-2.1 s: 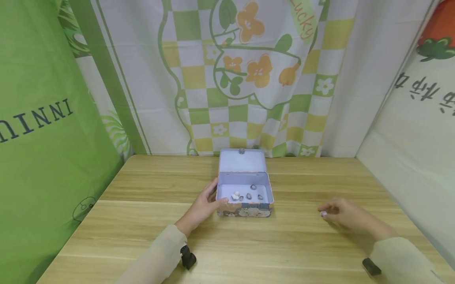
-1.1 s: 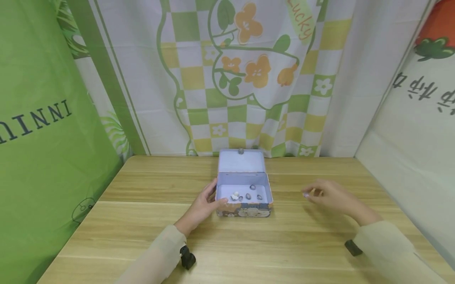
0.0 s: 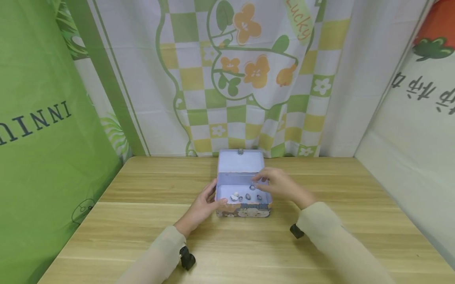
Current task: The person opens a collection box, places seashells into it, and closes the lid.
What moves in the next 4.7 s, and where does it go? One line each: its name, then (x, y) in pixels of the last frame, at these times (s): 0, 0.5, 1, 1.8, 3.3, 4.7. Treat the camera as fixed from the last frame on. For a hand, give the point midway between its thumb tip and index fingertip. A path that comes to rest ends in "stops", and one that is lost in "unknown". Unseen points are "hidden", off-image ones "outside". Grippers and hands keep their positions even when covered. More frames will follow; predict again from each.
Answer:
small grey-white seashell: (256, 184) (246, 185) (240, 193) stops
right hand: (258, 184) (248, 185) (248, 184) (266, 173) (269, 169) (270, 167)

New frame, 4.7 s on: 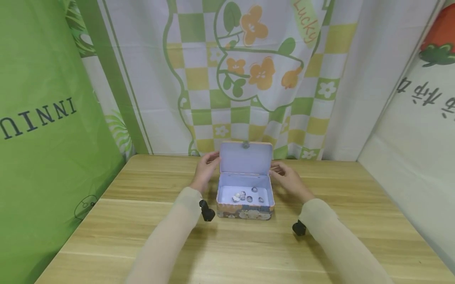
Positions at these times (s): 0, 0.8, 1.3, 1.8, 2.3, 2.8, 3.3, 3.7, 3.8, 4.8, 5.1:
bear-print tin box with hinged lid: (245, 182) (245, 185) (246, 185) (245, 187) (245, 190) (244, 193) stops
left hand: (225, 155) (226, 149) (226, 152) (226, 157) (225, 164) (224, 170) (225, 182) (226, 189) (226, 191) (226, 195) (226, 195)
right hand: (273, 169) (275, 171) (276, 177) (262, 176) (252, 176) (250, 184) (250, 199) (250, 208) (250, 210) (247, 219) (246, 218)

